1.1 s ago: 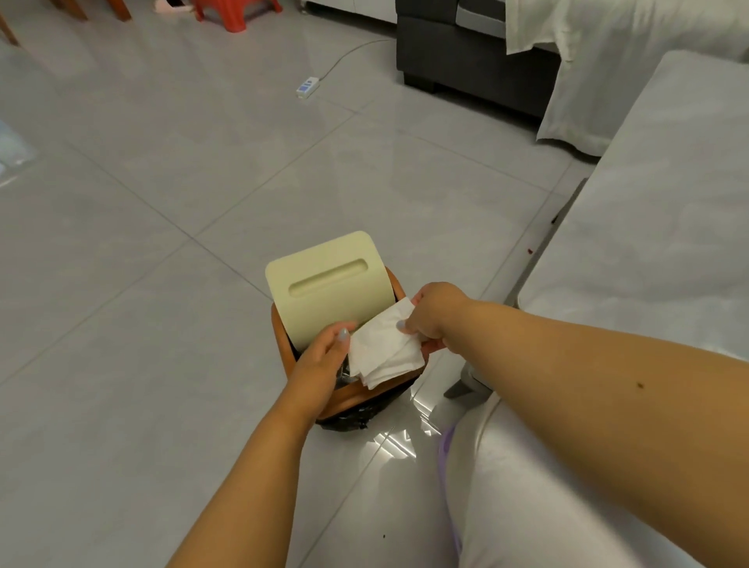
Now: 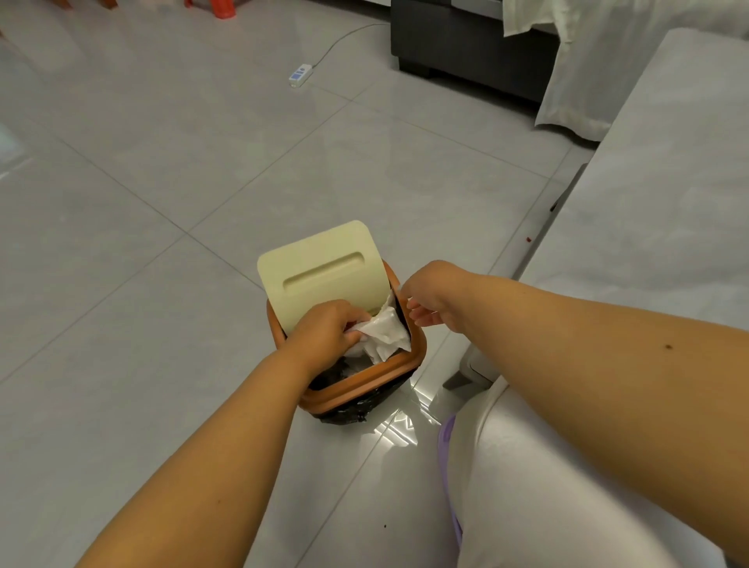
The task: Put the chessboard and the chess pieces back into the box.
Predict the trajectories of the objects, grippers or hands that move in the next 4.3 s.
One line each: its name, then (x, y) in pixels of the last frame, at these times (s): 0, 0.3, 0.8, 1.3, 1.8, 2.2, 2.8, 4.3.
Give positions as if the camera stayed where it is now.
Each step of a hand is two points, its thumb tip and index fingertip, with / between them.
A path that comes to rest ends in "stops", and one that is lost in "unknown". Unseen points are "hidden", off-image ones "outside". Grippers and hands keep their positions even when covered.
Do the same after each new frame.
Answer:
white paper tissue: (382, 333) (381, 339) (386, 331) (400, 359) (400, 359) (400, 359) (410, 369) hidden
cream swing lid of the trash bin: (323, 274) (322, 273) (322, 277) (330, 280) (340, 302) (351, 332) (343, 321) (349, 321)
left hand: (366, 329)/(374, 319) (361, 331)/(368, 326) (351, 329)/(354, 334) (354, 296)/(344, 262) (354, 286)/(345, 261) (356, 292)/(347, 271) (389, 392)/(391, 381) (359, 290)/(348, 270)
right hand: (403, 292)/(403, 301) (394, 288)/(398, 298) (391, 289)/(394, 296) (391, 274)/(385, 283) (392, 267)/(385, 288) (394, 278)/(389, 306) (405, 275)/(396, 304) (391, 269)/(388, 296)

